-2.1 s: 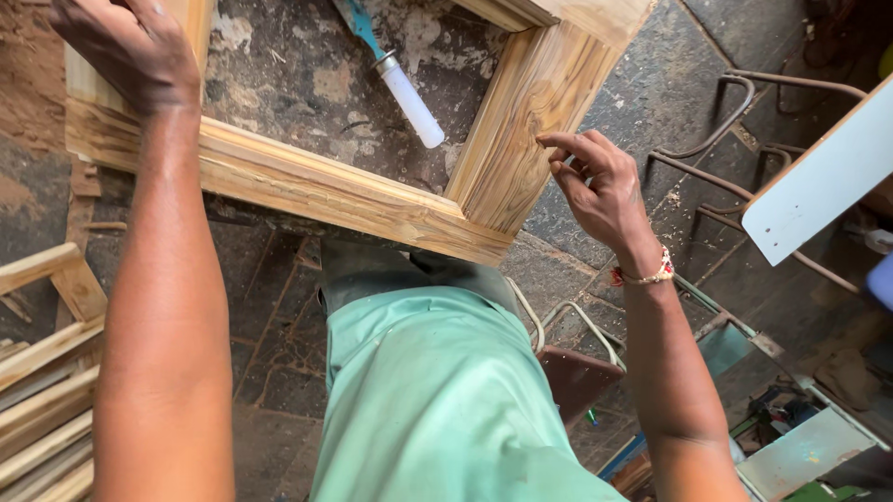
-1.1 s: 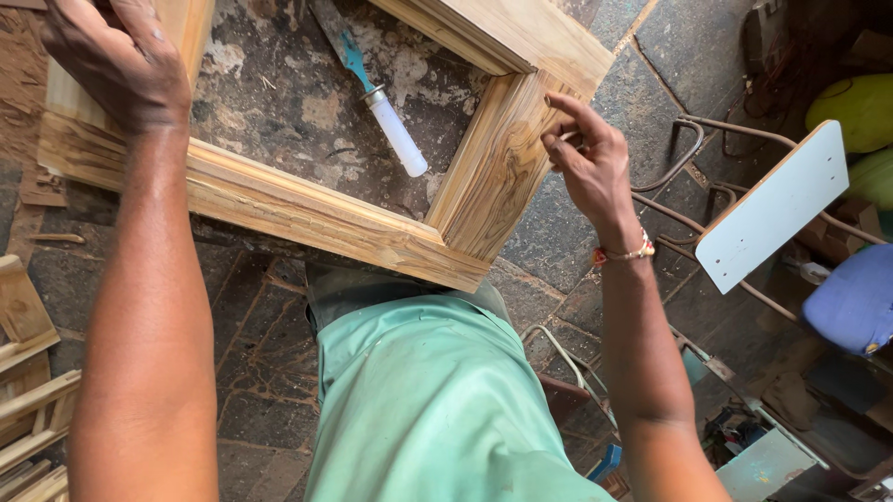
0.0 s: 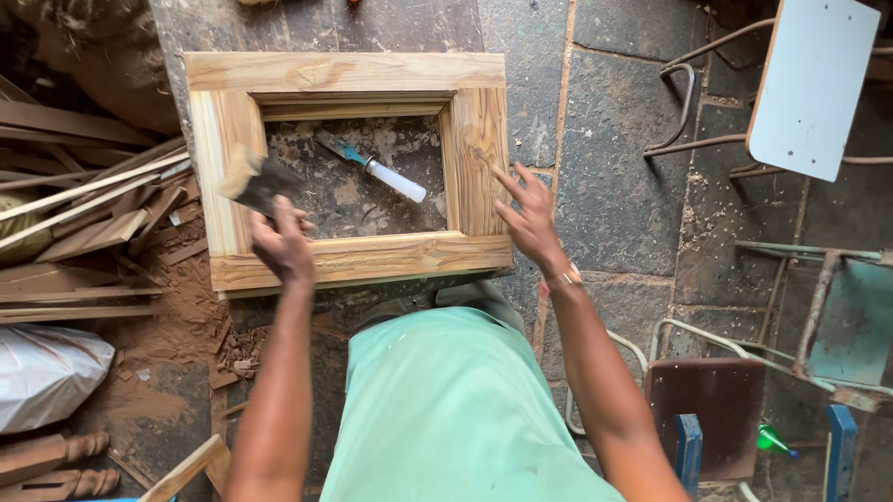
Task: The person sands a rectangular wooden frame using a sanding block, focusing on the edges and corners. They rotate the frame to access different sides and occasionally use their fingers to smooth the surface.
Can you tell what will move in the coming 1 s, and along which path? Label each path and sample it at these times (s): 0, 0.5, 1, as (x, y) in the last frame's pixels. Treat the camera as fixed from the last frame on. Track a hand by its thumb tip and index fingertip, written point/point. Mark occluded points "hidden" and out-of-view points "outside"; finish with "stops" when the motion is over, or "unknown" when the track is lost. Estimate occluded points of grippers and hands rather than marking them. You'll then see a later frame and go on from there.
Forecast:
dark flat putty scraper: (262, 183) (330, 214) (511, 163)
left hand: (280, 198)/(286, 202) (343, 234)/(348, 238) (398, 193)/(402, 201)
right hand: (497, 205)/(496, 170) (471, 201)/(479, 169) (525, 181)/(512, 162)

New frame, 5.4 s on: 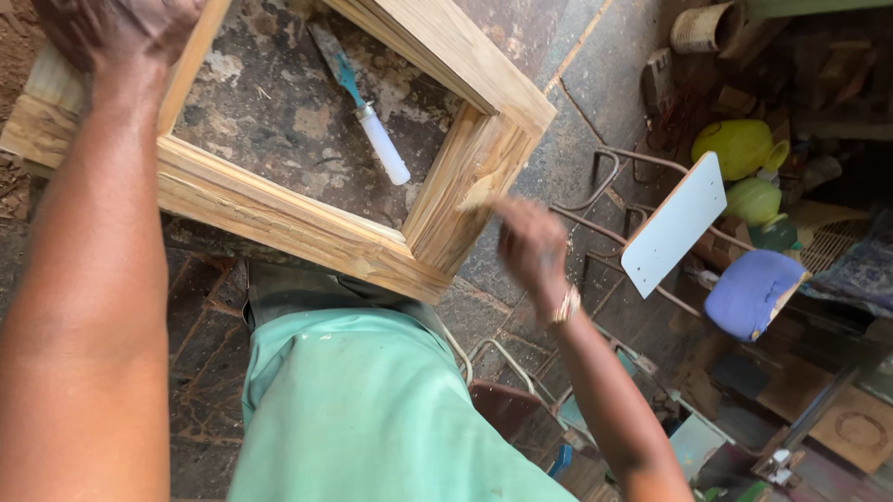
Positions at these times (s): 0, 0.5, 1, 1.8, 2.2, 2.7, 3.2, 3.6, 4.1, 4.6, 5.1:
rectangular wooden frame: (307, 112) (307, 112) (307, 112) (340, 91) (341, 80) (333, 73) (352, 50) outside outside outside outside
dark flat putty scraper: (484, 198) (502, 200) (489, 166) (477, 308) (463, 308) (444, 341) (442, 364) (394, 368) (391, 272) (167, 255) outside
right hand: (506, 210)/(485, 200) (503, 196)/(488, 181) (508, 171)/(492, 146) (476, 310)/(486, 292) (461, 313)/(472, 296) (443, 342)/(456, 327) (441, 367)/(453, 353) (395, 369)/(401, 354) (393, 278)/(390, 264) (160, 259)/(157, 239) outside

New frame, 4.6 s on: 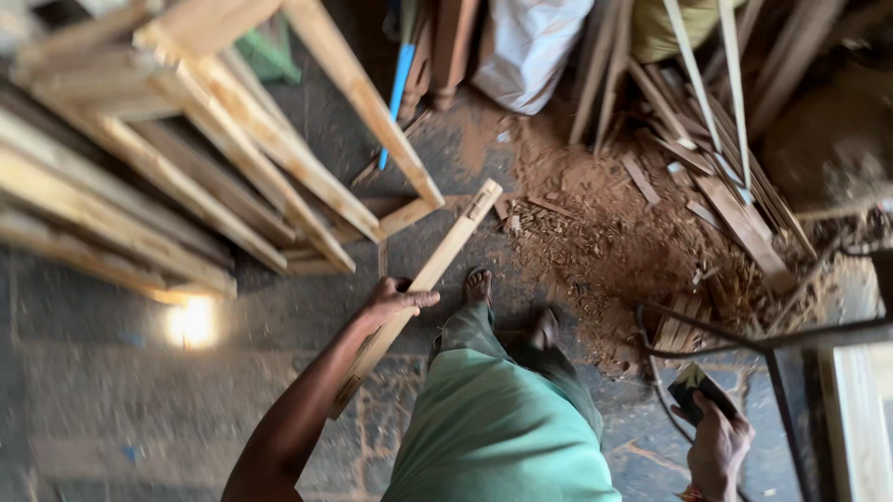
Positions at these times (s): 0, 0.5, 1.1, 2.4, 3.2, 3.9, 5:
rectangular wooden frame: (419, 293) (364, 340) (284, 300) hidden hidden hidden hidden
dark flat putty scraper: (700, 395) (655, 281) hidden outside outside outside outside
left hand: (434, 299)/(426, 296) (365, 336)/(367, 339) (258, 280)/(279, 290) (544, 258)/(538, 242) outside unknown
right hand: (701, 394)/(701, 382) (650, 280)/(647, 267) (592, 240)/(596, 236) outside outside outside outside

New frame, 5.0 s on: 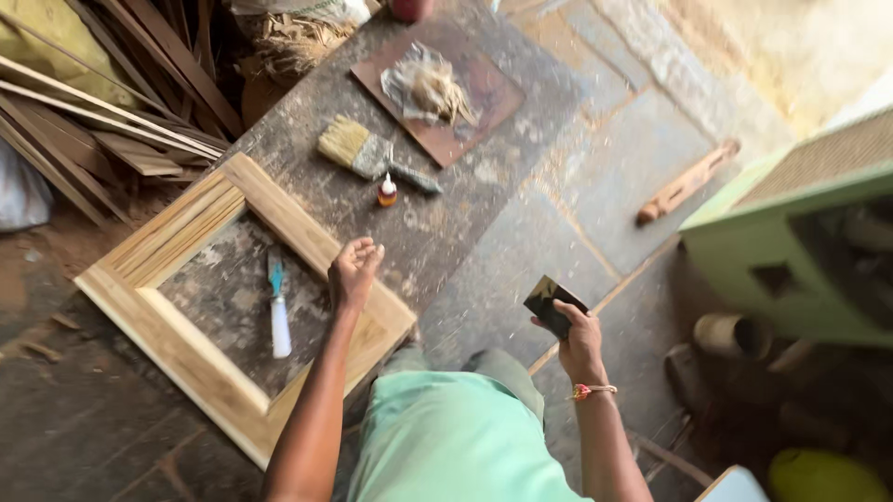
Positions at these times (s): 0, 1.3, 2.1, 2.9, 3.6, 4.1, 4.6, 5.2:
dark flat putty scraper: (555, 305) (490, 121) (469, 130) (470, 122) (495, 116) (463, 137) (478, 98) (464, 136)
left hand: (380, 249)/(370, 243) (394, 379)/(389, 387) (384, 383)/(381, 389) (406, 406)/(403, 410) (419, 411)/(416, 416) (417, 403)/(414, 410) (420, 405)/(416, 411) (471, 466)/(470, 474)
right hand: (561, 300)/(552, 291) (492, 118)/(480, 125) (463, 119)/(459, 134) (461, 107)/(455, 123) (497, 114)/(493, 121) (458, 133)/(454, 144) (484, 93)/(467, 97) (472, 132)/(454, 131)

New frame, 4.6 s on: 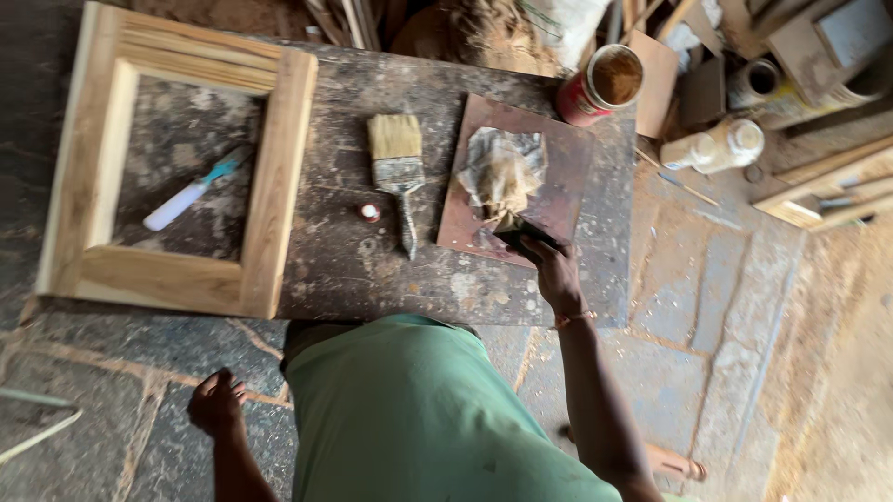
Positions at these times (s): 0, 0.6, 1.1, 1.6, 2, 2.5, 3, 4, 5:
rectangular wooden frame: (181, 165) (181, 165) (181, 165) (181, 165) (181, 165) (181, 165) (181, 165) (199, 181) (159, 170)
dark flat putty scraper: (525, 237) (450, 261) (270, 334) (187, 323) (74, 266) (66, 333) outside outside (6, 190)
left hand: (227, 367)/(223, 366) (202, 449)/(199, 451) (145, 453)/(151, 451) (86, 381)/(93, 382) outside outside unknown
right hand: (531, 240)/(520, 226) (459, 266)/(447, 249) (275, 336)/(266, 317) (191, 325)/(184, 308) (79, 273)/(80, 252) (60, 340)/(96, 318) outside/(37, 315) outside outside/(18, 184)

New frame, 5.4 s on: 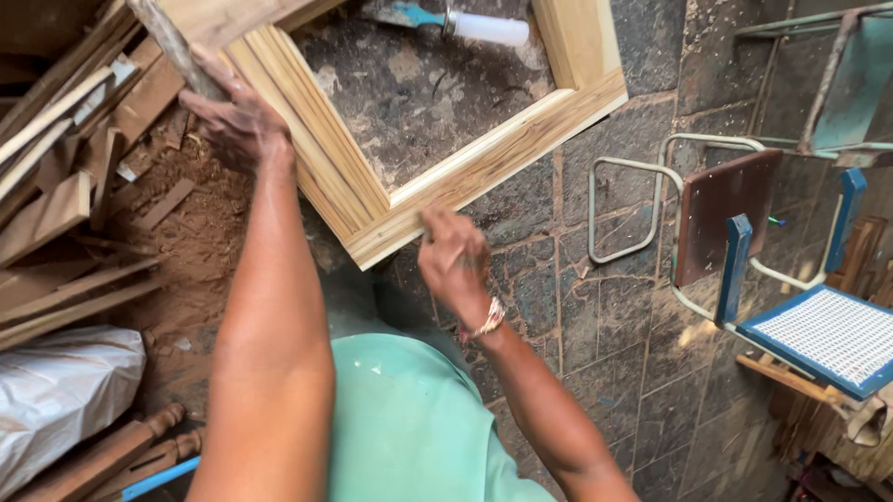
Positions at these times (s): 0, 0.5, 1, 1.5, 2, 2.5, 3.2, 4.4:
rectangular wooden frame: (419, 84) (427, 94) (428, 91) (445, 89) hidden hidden (439, 88) (409, 77)
dark flat putty scraper: (435, 220) (483, 197) (520, 188) (424, 236) (381, 233) (404, 219) (398, 250) (475, 231)
left hand: (193, 55)/(181, 81) (197, 57)/(163, 80) (192, 54)/(162, 76) (216, 62)/(171, 88) unknown
right hand: (440, 231)/(427, 219) (487, 207)/(465, 199) (541, 185)/(512, 171) (432, 253)/(413, 229) (388, 262)/(367, 240) (425, 251)/(394, 231) (418, 271)/(394, 239) (492, 245)/(468, 219)

